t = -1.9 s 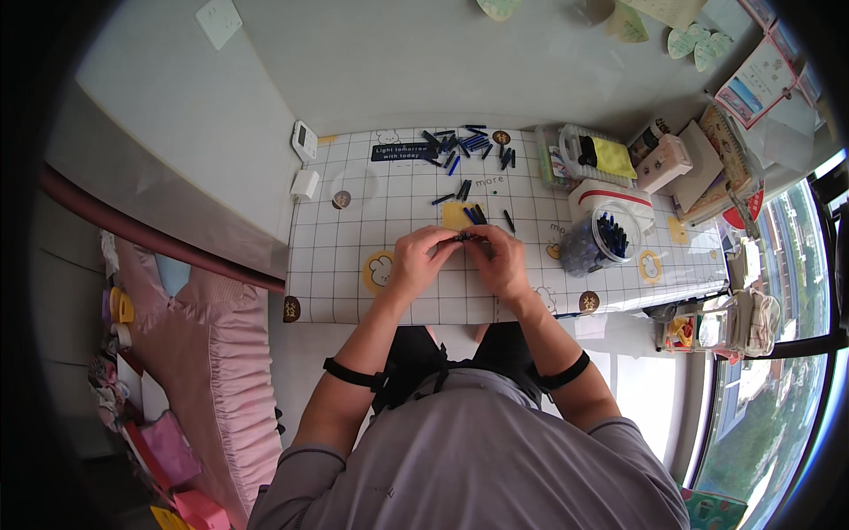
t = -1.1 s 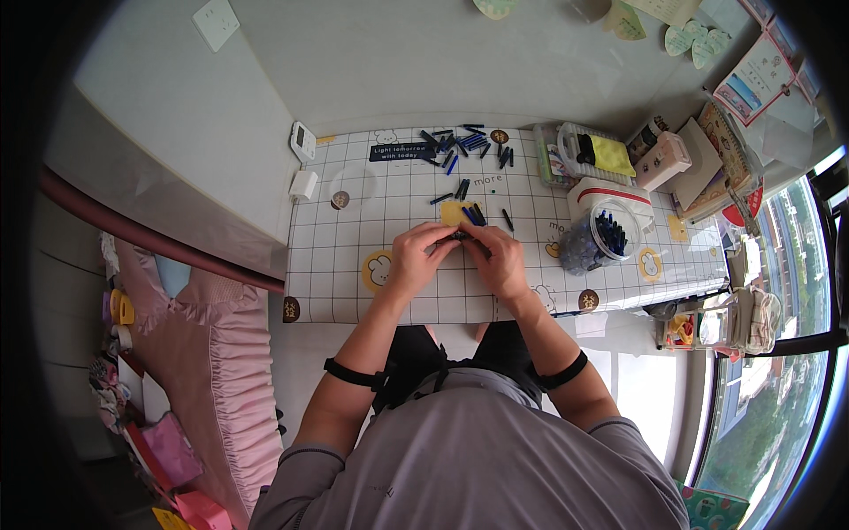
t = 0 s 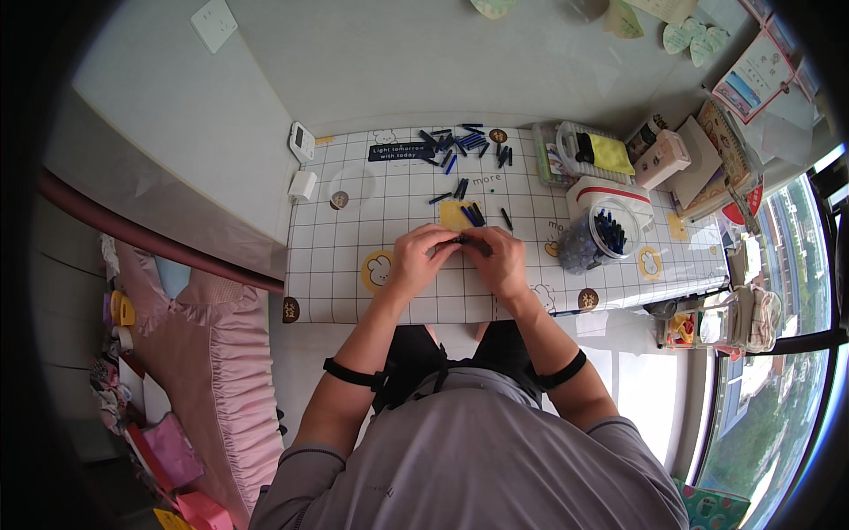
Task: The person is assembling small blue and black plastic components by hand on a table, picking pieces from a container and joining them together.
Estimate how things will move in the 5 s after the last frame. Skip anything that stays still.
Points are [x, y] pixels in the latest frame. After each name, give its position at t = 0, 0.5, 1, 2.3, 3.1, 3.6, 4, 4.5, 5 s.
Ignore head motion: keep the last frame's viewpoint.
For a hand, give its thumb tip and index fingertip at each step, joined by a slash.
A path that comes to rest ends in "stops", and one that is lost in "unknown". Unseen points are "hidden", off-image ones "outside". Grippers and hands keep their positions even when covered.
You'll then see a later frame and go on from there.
small bundle of dark ink cartridges: [460, 238] [461, 233] [546, 207] hidden hidden hidden hidden hidden hidden
dark ink cartridge: [439, 197] [439, 197] [439, 197] [439, 197] [447, 201] [445, 201] [450, 206] [460, 207] [463, 202]
dark ink cartridge: [505, 219] [505, 219] hidden hidden hidden [480, 225] [484, 223] [494, 220] [503, 206]
left hand: [479, 242]/[479, 231] [482, 235]/[481, 225] [562, 216]/[574, 197] [550, 171]/[555, 156] [467, 222]/[468, 198] [471, 226]/[470, 202] [477, 220]/[474, 198] [495, 214]/[489, 201] [493, 201]/[488, 194]
right hand: [487, 242]/[491, 227] [489, 236]/[497, 227] [576, 216]/[593, 200] [610, 217]/[620, 200] [488, 232]/[494, 204] [496, 231]/[503, 216] [506, 227]/[512, 215] [523, 226]/[526, 214] [529, 207]/[531, 195]

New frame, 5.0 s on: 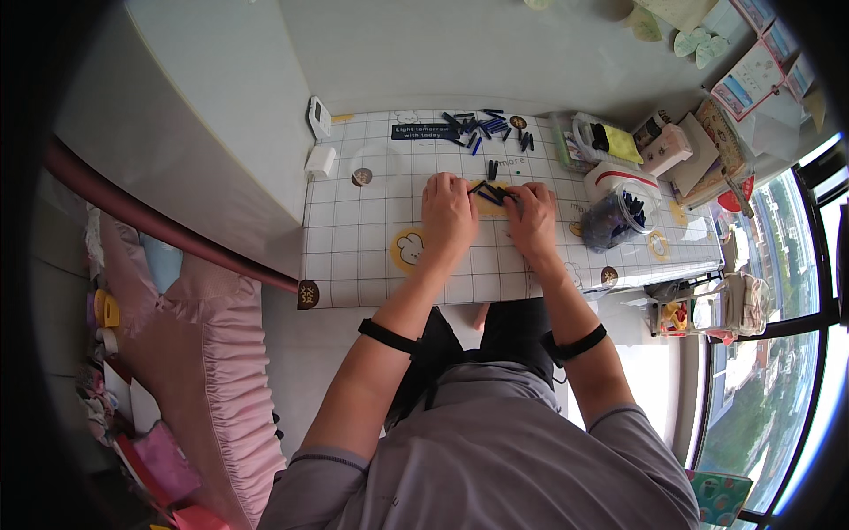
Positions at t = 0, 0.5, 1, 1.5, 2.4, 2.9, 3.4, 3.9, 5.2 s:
dark ink cartridge: [476, 187] [460, 176] [449, 170] [462, 177] hidden hidden hidden hidden hidden
dark ink cartridge: [508, 195] [492, 177] [475, 174] [489, 163] [483, 168] [482, 169] [479, 177] [474, 205] hidden
small bunch of blue and black cartridges: [492, 195] [492, 195] [492, 195] [489, 196] [486, 173] [488, 164] [488, 189] [490, 207] [493, 213]
left hand: [496, 191]/[491, 183] [473, 175]/[467, 170] [462, 165]/[460, 162] [482, 171]/[480, 164] [479, 173]/[480, 160] [484, 174]/[478, 161] [487, 186]/[482, 179] [489, 204]/[485, 191] [486, 210]/[489, 198]
right hand: [531, 197]/[533, 185] [513, 179]/[517, 170] [503, 176]/[507, 169] [519, 168]/[519, 158] [514, 173]/[514, 163] [514, 176]/[513, 167] [511, 183]/[513, 172] [498, 208]/[502, 197] [501, 210]/[501, 196]

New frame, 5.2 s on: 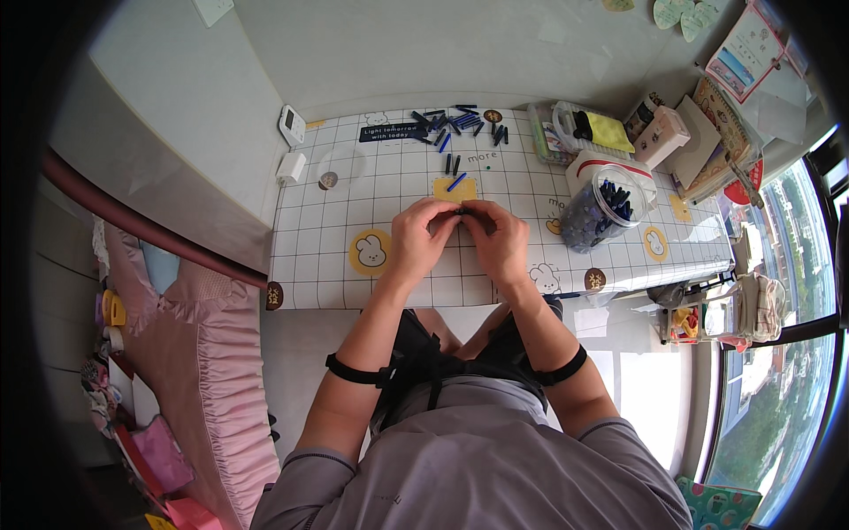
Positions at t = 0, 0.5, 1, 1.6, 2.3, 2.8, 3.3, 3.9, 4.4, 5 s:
small bunch of blue and black cartridges: [459, 212] [459, 212] [461, 212] [527, 191] [598, 174] hidden hidden hidden hidden hidden
pair of black cartridges: [452, 164] [452, 164] [452, 164] [452, 164] [452, 164] [452, 164] hidden hidden hidden [444, 217]
pair of dark blue cartridges: [499, 135] [499, 135] [499, 135] [499, 135] [499, 135] [499, 135] [499, 135] [495, 128] [511, 154] [459, 200]
left hand: [477, 214]/[480, 201] [476, 214]/[480, 199] [477, 213]/[481, 201] [548, 195]/[552, 184] [617, 179]/[621, 169] [570, 149]/[573, 141] [455, 176]/[476, 142] [462, 188]/[489, 163] [457, 176]/[464, 173] [457, 215]/[466, 205]
right hand: [492, 214]/[492, 199] [489, 214]/[491, 197] [485, 216]/[493, 201] [561, 200]/[570, 190] [636, 185]/[639, 173] [629, 182]/[632, 173] [487, 192]/[495, 160] [508, 154]/[519, 130] [522, 184]/[522, 160] [480, 212]/[481, 213]

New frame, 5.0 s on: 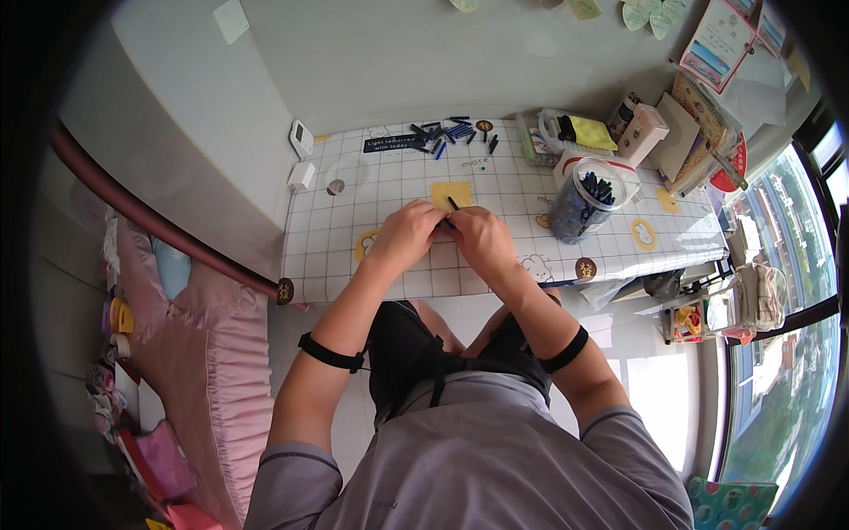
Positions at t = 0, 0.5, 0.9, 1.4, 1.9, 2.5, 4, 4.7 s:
pair of black cartridges: [443, 224] [429, 224] [425, 228] [434, 200] [445, 211] [451, 213] stops
pair of dark blue cartridges: [454, 204] [461, 219] [473, 221] [462, 204] [454, 208] [457, 212] [456, 215] [462, 218]
left hand: [457, 226]/[465, 216] [440, 216]/[460, 207] [440, 225]/[448, 220] [457, 211]/[456, 201] [473, 219]/[470, 206] stops
right hand: [478, 222]/[480, 223] [499, 215]/[492, 209] [511, 219]/[504, 217] [490, 213]/[489, 204] [486, 214]/[487, 206] [487, 221]/[490, 211] stops

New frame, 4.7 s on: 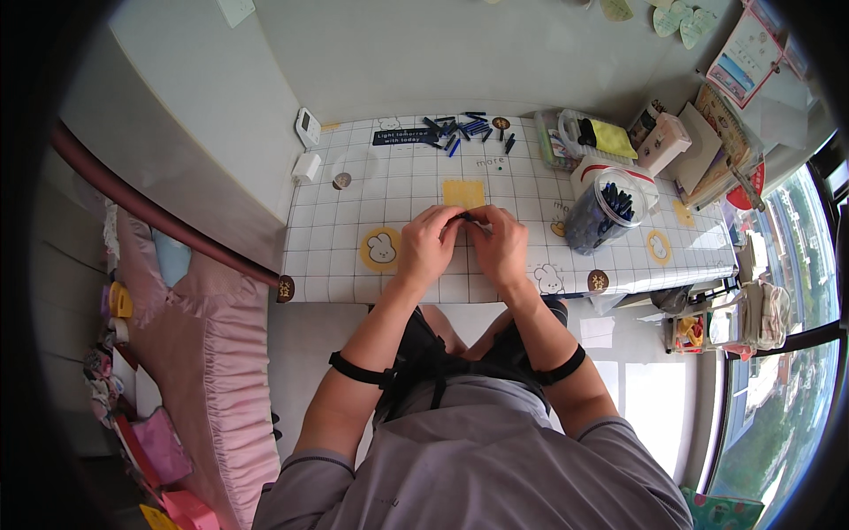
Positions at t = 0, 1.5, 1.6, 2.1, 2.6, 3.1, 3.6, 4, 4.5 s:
pair of black cartridges: [463, 217] [598, 172] hidden hidden hidden hidden hidden hidden hidden
pair of dark blue cartridges: [471, 219] [602, 174] hidden hidden hidden hidden hidden hidden hidden
left hand: [480, 217]/[484, 206] [612, 173]/[614, 166] [608, 169]/[609, 161] [515, 152]/[515, 149] [485, 168]/[455, 134] [501, 162]/[462, 122] [495, 162]/[465, 121] [493, 160]/[470, 122] [487, 158]/[476, 128]
right hand: [491, 220]/[496, 211] [634, 183]/[637, 174] [632, 185]/[634, 175] [591, 179]/[593, 165] [489, 163]/[521, 140] [485, 143]/[520, 120] [482, 143]/[505, 117] [483, 140]/[507, 118] [482, 135]/[497, 117]

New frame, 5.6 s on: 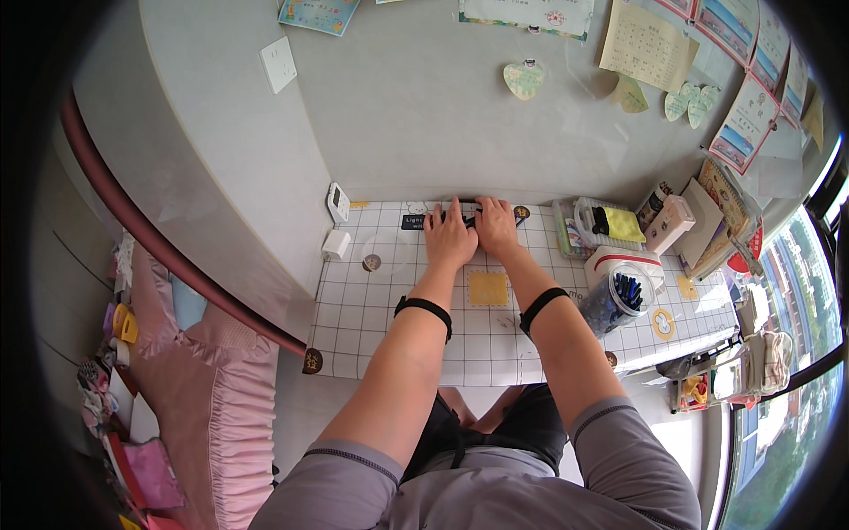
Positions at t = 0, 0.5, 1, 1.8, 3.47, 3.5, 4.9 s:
pile of blue and black cartridges: [470, 216] [462, 214] [465, 213] [472, 234] [483, 266] stops
left hand: [490, 227]/[475, 194] [487, 222]/[464, 191] [487, 219]/[472, 194] [491, 224]/[493, 210] [474, 310]/[468, 297] [475, 310]/[470, 297] [481, 312]/[477, 305]
right hand: [498, 211]/[499, 195] [495, 210]/[494, 195] [495, 212]/[495, 196] [492, 225]/[490, 215] [519, 303]/[515, 294] stops

